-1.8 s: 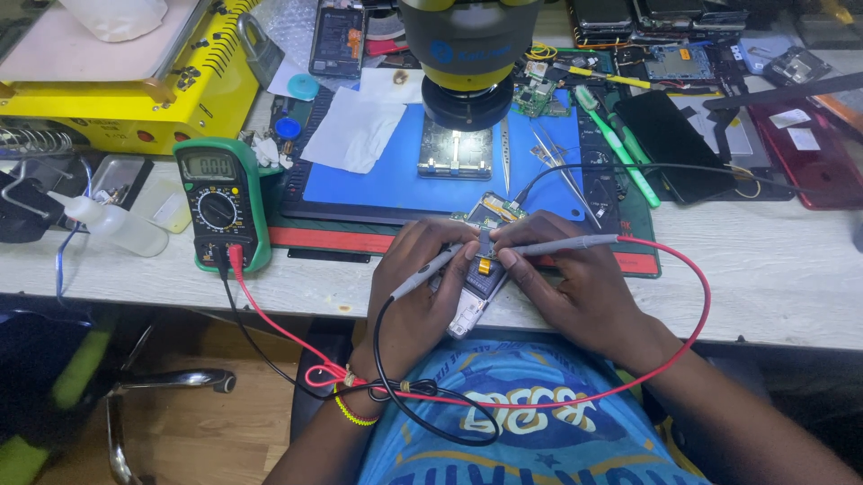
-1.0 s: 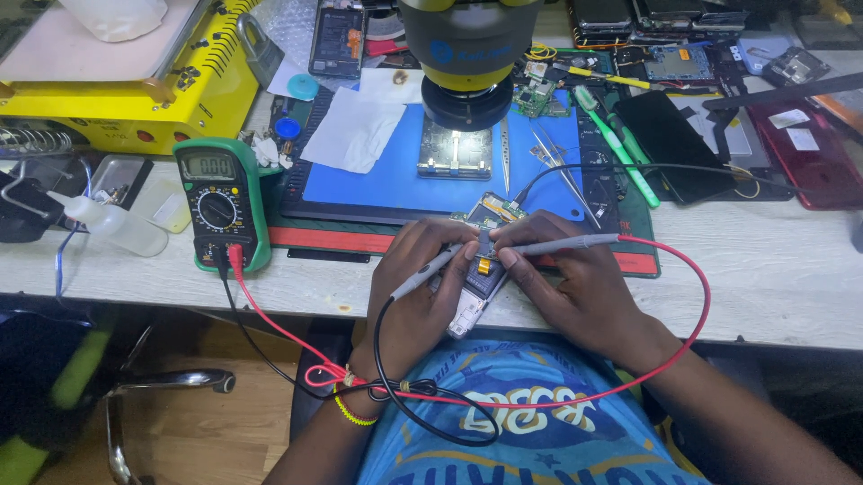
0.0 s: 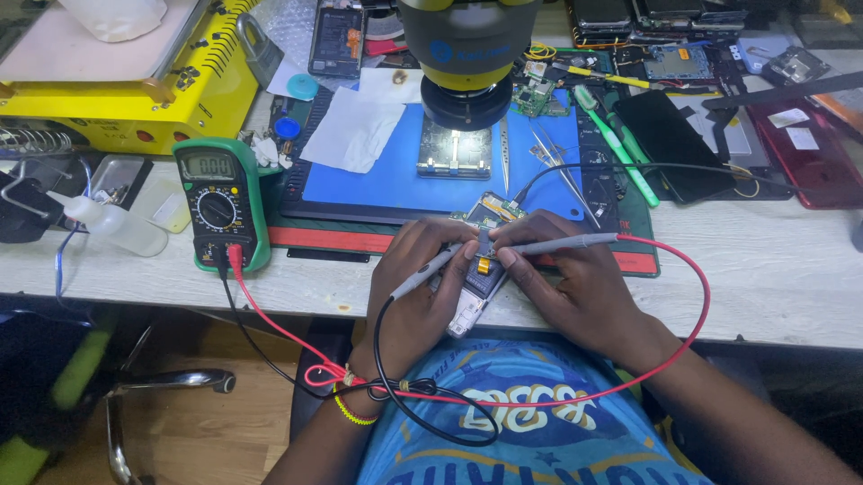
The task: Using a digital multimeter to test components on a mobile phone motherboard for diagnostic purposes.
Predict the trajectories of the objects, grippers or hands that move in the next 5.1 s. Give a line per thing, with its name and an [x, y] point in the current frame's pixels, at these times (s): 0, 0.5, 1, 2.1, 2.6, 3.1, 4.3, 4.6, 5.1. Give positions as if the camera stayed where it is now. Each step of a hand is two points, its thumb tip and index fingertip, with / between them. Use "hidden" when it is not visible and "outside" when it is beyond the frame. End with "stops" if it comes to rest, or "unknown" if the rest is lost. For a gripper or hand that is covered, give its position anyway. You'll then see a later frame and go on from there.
gray multimeter probe with red lead: [557, 244] [565, 241] [564, 239] [557, 262] [555, 272] [566, 276] [518, 323] [521, 324] [522, 313]
gray multimeter probe with black lead: [425, 272] [425, 274] [421, 264] [374, 254] [366, 257] [372, 253] stops
green phone motherboard: [484, 240] [484, 240] [484, 239] [476, 240] [480, 247] [486, 245] [459, 284] stops
left hand: [473, 244]/[477, 243] [471, 245]/[477, 243] [469, 246]/[471, 241] [406, 227]/[448, 231] [403, 233]/[445, 243] [408, 230]/[452, 242] [395, 233]/[443, 226] [396, 234]/[443, 228] [410, 235]/[450, 261]
right hand: [503, 255]/[492, 249] [515, 246]/[497, 245] [515, 246]/[501, 239] [505, 246]/[500, 224] [485, 269]/[498, 229] [496, 260]/[509, 228] [485, 297]/[479, 292] [486, 293]/[482, 288] [489, 289]/[480, 273]

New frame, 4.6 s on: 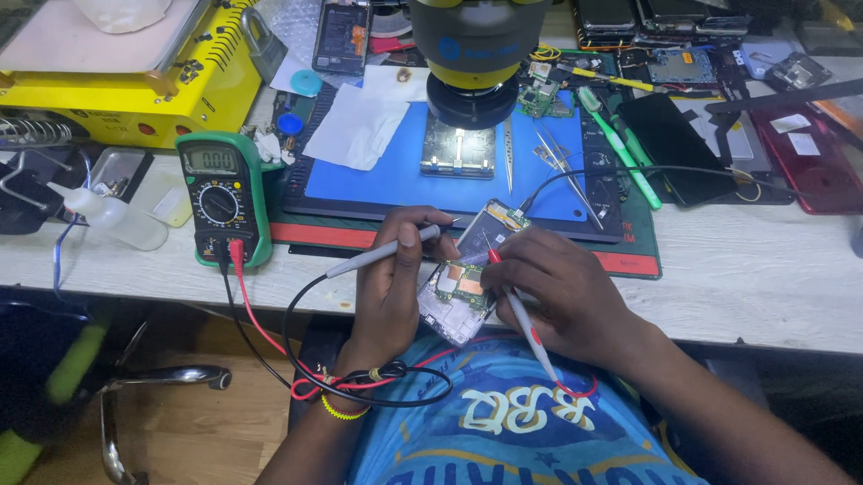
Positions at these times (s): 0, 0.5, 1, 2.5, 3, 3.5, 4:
gray multimeter probe with red lead: [526, 323] [527, 313] [526, 310] [528, 308] [522, 317] [542, 274] [548, 274]
gray multimeter probe with black lead: [380, 252] [382, 254] [381, 254] [386, 257] [379, 258] [391, 261] [411, 257]
green phone motherboard: [464, 282] [465, 287] [465, 286] [466, 287] [463, 282] [488, 244] [490, 247]
opened phone chassis: [475, 265] [475, 265] [475, 265] [475, 265] [475, 267] [480, 282] [482, 282]
left hand: [403, 231]/[449, 226] [417, 232]/[455, 259] [418, 235]/[456, 258] [424, 234]/[458, 256] [411, 236]/[452, 247] [428, 237]/[458, 241] [461, 237]/[472, 235]
right hand: [491, 292]/[486, 287] [494, 288]/[485, 272] [493, 285]/[483, 265] [493, 285]/[483, 263] [489, 297]/[479, 275] [505, 256]/[514, 226] [515, 246]/[515, 224]

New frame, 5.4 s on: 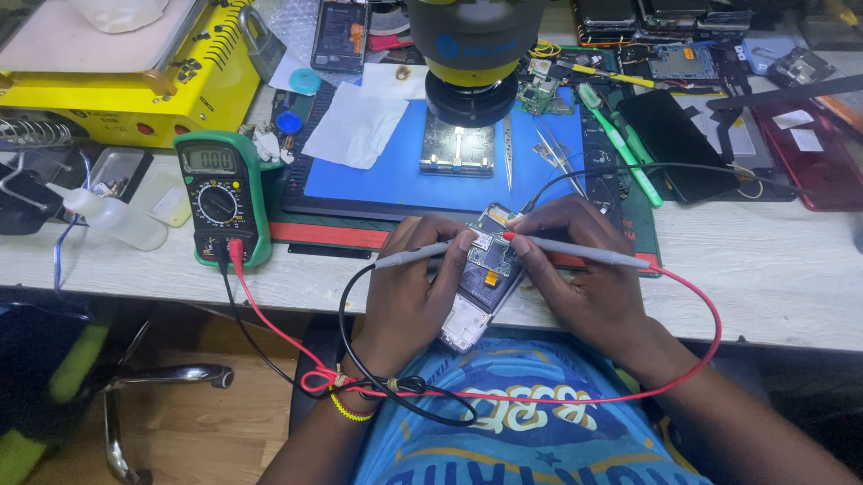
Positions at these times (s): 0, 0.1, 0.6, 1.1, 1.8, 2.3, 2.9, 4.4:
gray multimeter probe with red lead: [580, 251] [583, 255] [558, 268] stops
right hand: [517, 237]/[521, 229] [513, 245]/[517, 238] [498, 260]/[495, 256] stops

